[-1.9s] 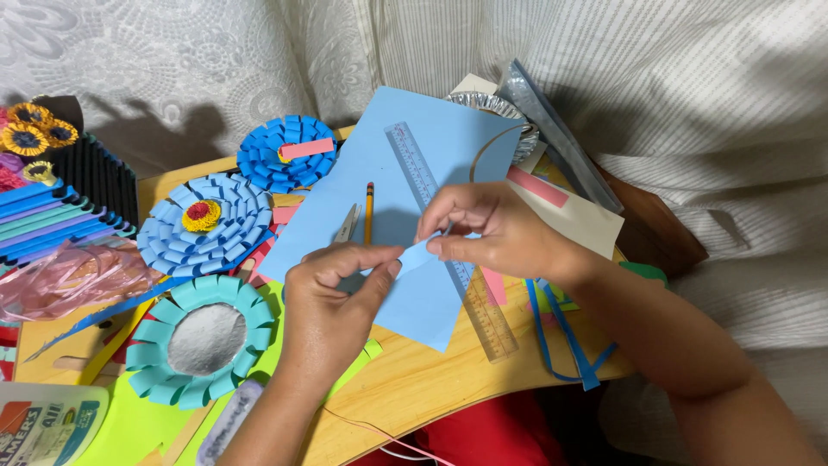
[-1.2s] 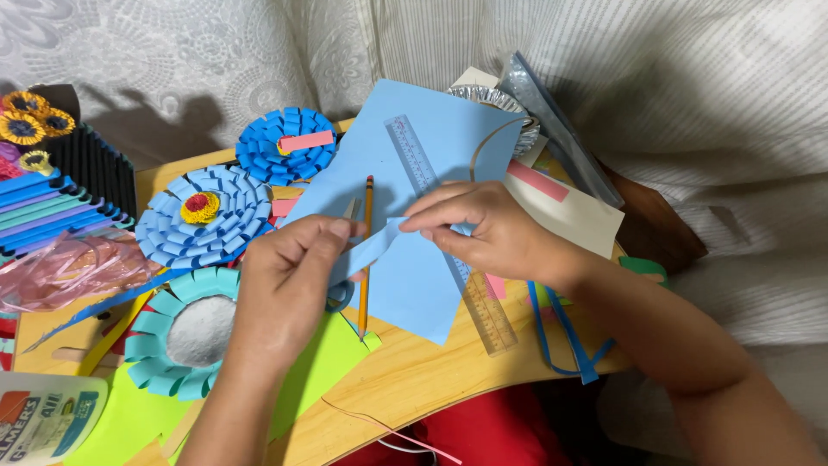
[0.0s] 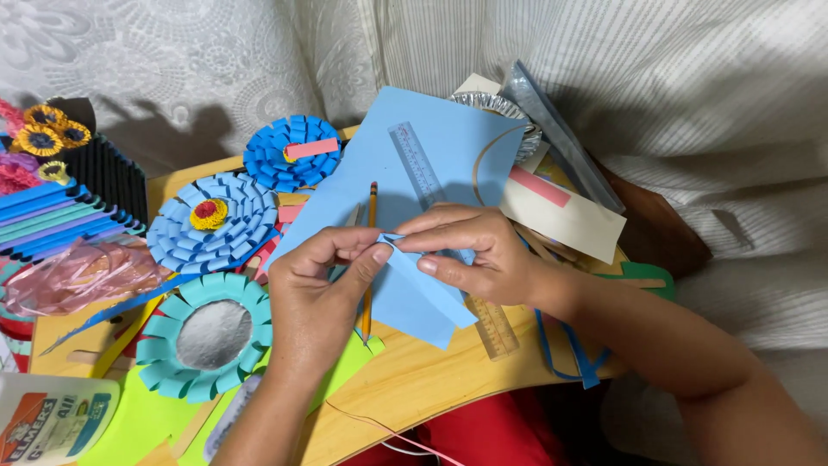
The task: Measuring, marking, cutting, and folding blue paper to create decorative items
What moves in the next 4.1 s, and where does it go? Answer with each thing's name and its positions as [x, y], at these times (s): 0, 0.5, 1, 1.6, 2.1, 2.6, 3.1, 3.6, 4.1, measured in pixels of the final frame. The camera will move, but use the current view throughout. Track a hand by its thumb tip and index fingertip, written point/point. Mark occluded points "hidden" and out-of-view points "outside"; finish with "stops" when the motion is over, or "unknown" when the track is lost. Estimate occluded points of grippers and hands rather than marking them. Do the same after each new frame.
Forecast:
light blue paper strip: [426, 280] [422, 286] [418, 292] [412, 259] [395, 242] [391, 243] [391, 244] [391, 247] [399, 263]
left hand: [390, 249]/[381, 234] [392, 247]/[383, 235] [389, 244]/[383, 235] [366, 235]/[359, 229] [361, 230]/[354, 229] [358, 231]/[353, 229] [358, 231]/[354, 231] [356, 232]/[356, 235] [377, 243]/[377, 244]
right hand: [417, 259]/[398, 247] [411, 268]/[398, 248] [412, 267]/[397, 249] [428, 240]/[401, 240] [404, 255]/[397, 221] [406, 250]/[400, 223] [407, 246]/[398, 229] [409, 245]/[399, 232] [405, 269]/[401, 258]

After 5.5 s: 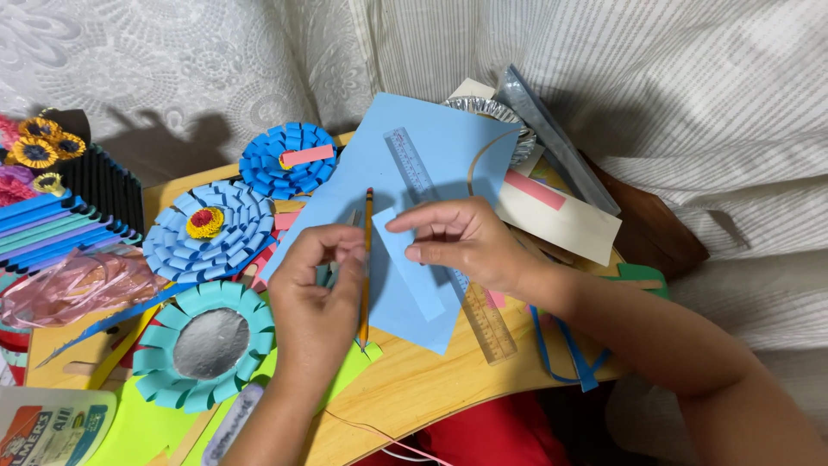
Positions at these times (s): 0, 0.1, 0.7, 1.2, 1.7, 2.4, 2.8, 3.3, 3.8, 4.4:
light blue paper strip: [406, 261] [410, 255] [400, 237] [388, 231] stops
left hand: [357, 250]/[362, 234] [371, 261]/[380, 239] [397, 255]/[399, 251] [382, 251]/[385, 256] [386, 259]/[384, 259] [385, 258]/[381, 258] [385, 257]/[376, 255] [386, 254]/[373, 248] [385, 255]/[372, 249] [391, 258]/[391, 266]
right hand: [410, 255]/[394, 226] [412, 246]/[397, 214] [408, 243]/[395, 210] [411, 238]/[392, 221] [401, 251]/[392, 227] [396, 254]/[389, 224] [400, 254]/[393, 224] [402, 249]/[409, 233] [399, 257]/[393, 226] [400, 256]/[395, 224]

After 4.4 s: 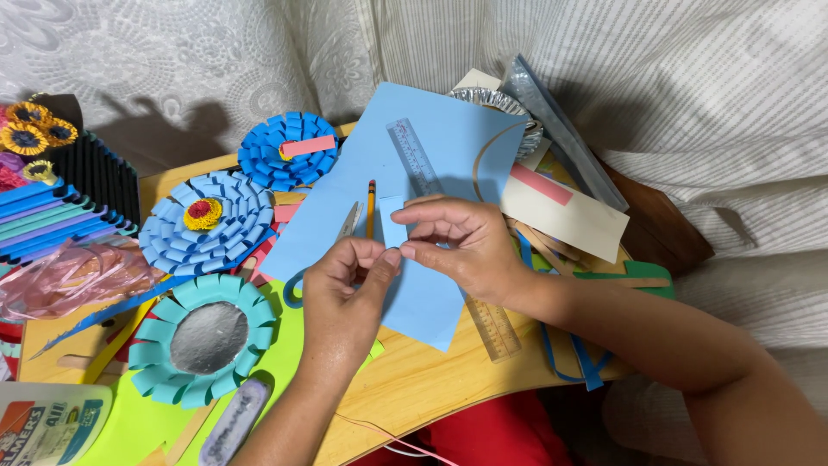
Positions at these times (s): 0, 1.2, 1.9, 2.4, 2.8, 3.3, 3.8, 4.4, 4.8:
light blue paper strip: [393, 225] [394, 235] [400, 233] [408, 240] [396, 232] [398, 237] [390, 236] stops
left hand: [394, 253]/[393, 262] [383, 249]/[372, 232] [374, 242]/[373, 237] [391, 249]/[387, 240] [375, 243]/[372, 238] [380, 249]/[377, 242] [379, 248]/[369, 228] [376, 245]/[370, 237] [366, 240]/[364, 232]
right hand: [403, 252]/[398, 219] [419, 230]/[405, 184] [403, 241]/[401, 225] [402, 245]/[399, 239] [410, 233]/[412, 229] [413, 237]/[414, 229] [407, 237]/[408, 227] [413, 233]/[414, 221] [407, 236]/[405, 219]

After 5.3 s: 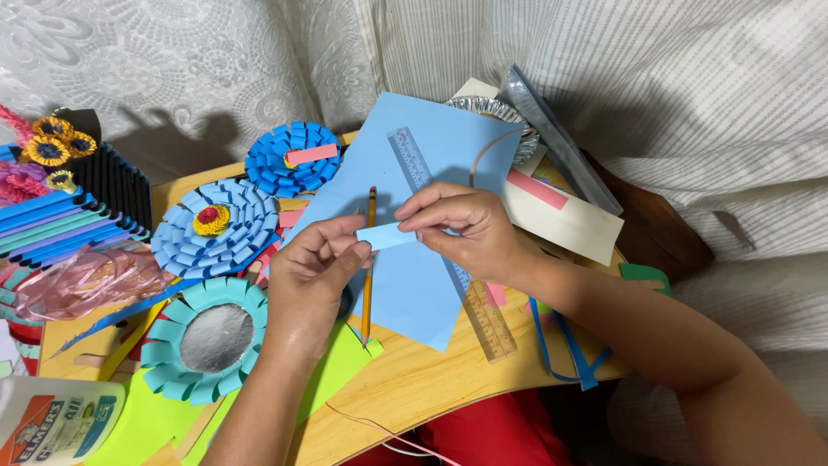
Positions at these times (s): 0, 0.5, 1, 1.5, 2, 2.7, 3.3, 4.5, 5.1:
light blue paper strip: [387, 236] [390, 254] [391, 253] [391, 244] [391, 237] [408, 218] [367, 236] [415, 239] [419, 227]
teal-handled scissors: [345, 246] [345, 246] [345, 246] [345, 246] [345, 246] [345, 246] [345, 246] [340, 250] [322, 230]
left hand: [365, 250]/[363, 222] [364, 246]/[372, 220] [358, 236]/[366, 217] [367, 239]/[371, 216] [377, 253]/[372, 226] [376, 249]/[360, 213] [310, 223]/[303, 218] [336, 298]/[319, 294] [311, 278]/[300, 246]
right hand: [412, 229]/[402, 224] [414, 222]/[402, 240] [397, 258]/[397, 247] [395, 259]/[398, 240] [401, 242]/[405, 227] [410, 223]/[394, 186] [422, 255]/[397, 240] [409, 241]/[390, 214] [420, 230]/[400, 198]

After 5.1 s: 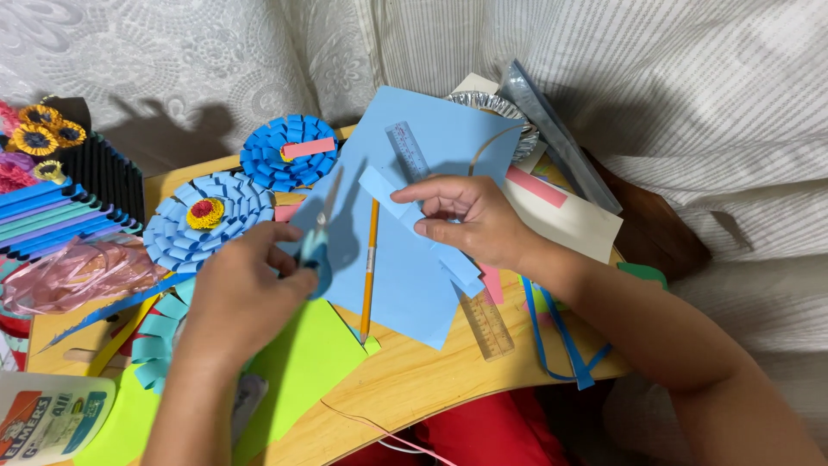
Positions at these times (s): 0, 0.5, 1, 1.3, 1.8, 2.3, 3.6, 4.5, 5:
light blue paper strip: [419, 227] [414, 236] [422, 228] [409, 241] [406, 255] [405, 257] [409, 253] [395, 240] [391, 261]
teal-handled scissors: [320, 229] [386, 251] [347, 273] [355, 272] [358, 275] [359, 276] [357, 280] [345, 283] [354, 291]
left hand: [308, 277]/[297, 244] [367, 310]/[372, 268] [328, 331]/[337, 277] [333, 333]/[346, 270] [335, 331]/[349, 272] [335, 332]/[350, 272] [325, 332]/[346, 279] [314, 340]/[333, 281] [315, 348]/[340, 289]
right hand: [419, 229]/[400, 196] [410, 257]/[391, 200] [416, 229]/[402, 195] [407, 245]/[389, 216] [404, 254]/[384, 226] [404, 257]/[384, 227] [405, 256]/[381, 223] [406, 256]/[384, 200] [410, 275]/[370, 231]

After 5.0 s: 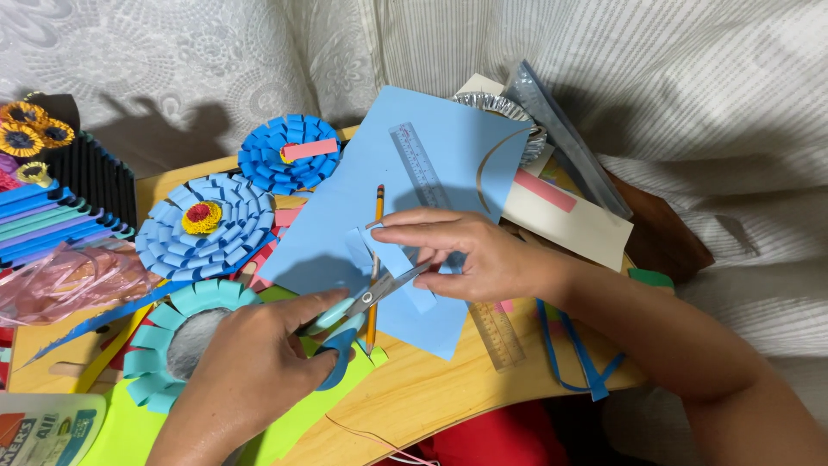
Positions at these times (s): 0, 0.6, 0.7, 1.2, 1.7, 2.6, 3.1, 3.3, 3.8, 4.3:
light blue paper strip: [401, 268] [401, 263] [402, 263] [404, 266] [403, 267] [401, 262] [412, 246] [407, 232] [408, 237] [426, 215]
teal-handled scissors: [364, 300] [361, 295] [362, 294] [363, 295] [364, 296] [351, 291] [325, 294] [331, 296] [343, 294] [344, 297]
left hand: [321, 360]/[346, 296] [323, 353]/[345, 286] [321, 353]/[345, 287] [322, 355]/[349, 288] [327, 352]/[349, 288] [312, 347]/[334, 289] [295, 353]/[296, 293] [298, 353]/[302, 287] [299, 357]/[324, 284] [301, 356]/[318, 293]
right hand: [420, 282]/[379, 237] [421, 278]/[381, 234] [422, 277]/[382, 232] [421, 280]/[379, 237] [421, 280]/[379, 236] [415, 280]/[380, 223] [413, 259]/[408, 230] [415, 267]/[399, 201] [420, 245]/[399, 214] [430, 224]/[434, 197]

